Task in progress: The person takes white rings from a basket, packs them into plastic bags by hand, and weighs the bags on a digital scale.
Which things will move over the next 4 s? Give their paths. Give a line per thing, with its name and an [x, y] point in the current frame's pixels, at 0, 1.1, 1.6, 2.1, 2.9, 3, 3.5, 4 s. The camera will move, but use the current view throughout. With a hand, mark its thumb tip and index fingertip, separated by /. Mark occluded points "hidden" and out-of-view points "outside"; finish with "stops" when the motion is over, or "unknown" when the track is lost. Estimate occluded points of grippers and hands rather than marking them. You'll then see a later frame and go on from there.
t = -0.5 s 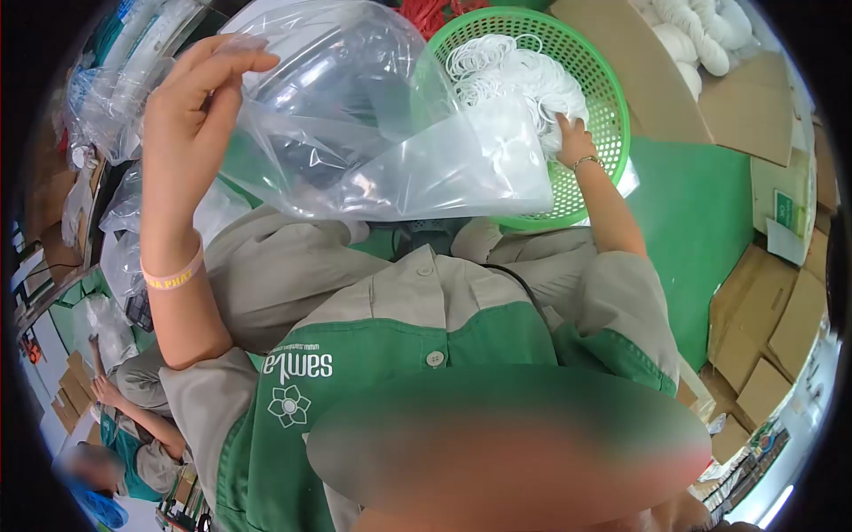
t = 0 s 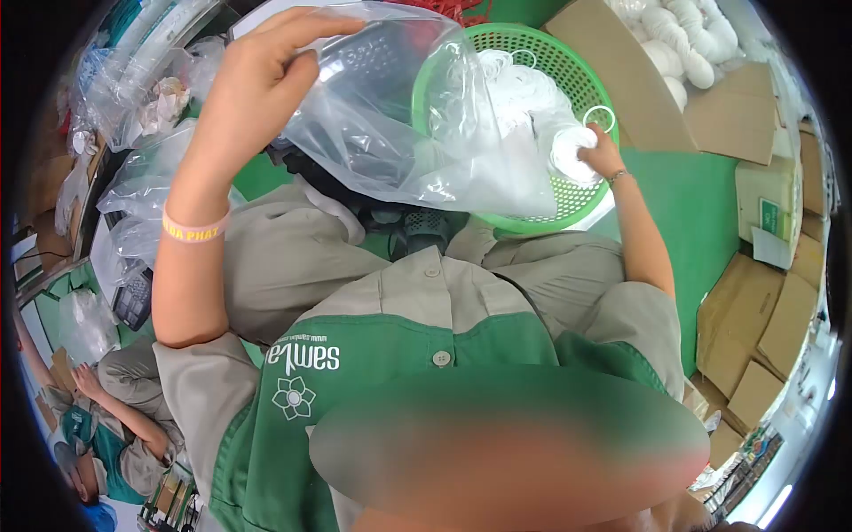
clear plastic bag: [406, 120] [465, 142] [428, 110] [345, 83] [356, 77] [359, 81] [372, 81] [341, 66]
bunch of white rings: [575, 149] [576, 75] [461, 138] [394, 62] [376, 80] [375, 85] [381, 98] [295, 120]
bunch of white rings: hidden hidden hidden hidden [466, 148] [469, 144] [565, 81] [379, 23]
left hand: [299, 55]/[353, 21] [455, 68]/[488, 27] [410, 96]/[457, 28] [291, 46]/outside [297, 62]/outside [288, 79]/[316, 2] [365, 65]/outside [319, 37]/outside
right hand: [580, 153]/[583, 127] [631, 116]/[636, 59] [455, 118]/[435, 97] [499, 163]/[501, 104] [468, 160]/[468, 146] [478, 152]/[471, 137] [565, 98]/[564, 72] [344, 54]/[330, 45]

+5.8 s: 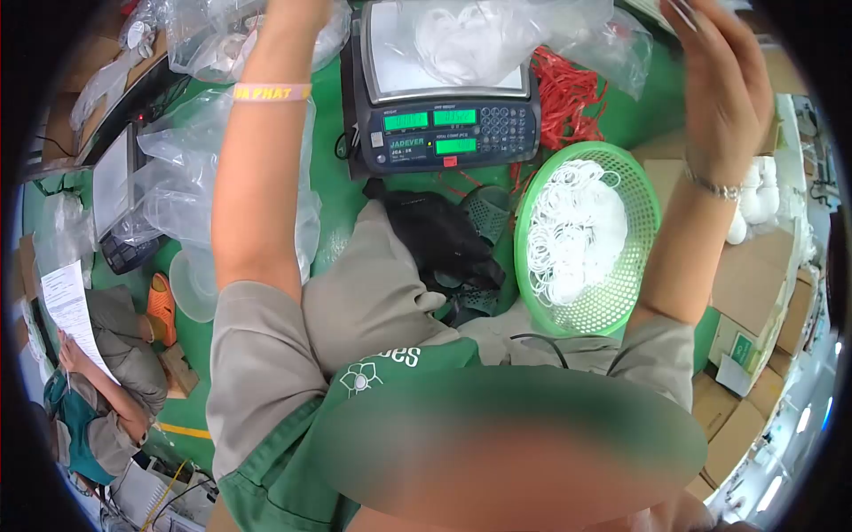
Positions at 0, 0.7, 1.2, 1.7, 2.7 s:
clear plastic bag: [499, 40] [499, 40] [499, 40] [468, 36] [470, 35]
right hand: [702, 29]/[685, 3] [535, 223]/[541, 209] [566, 225]/[579, 200] outside outside

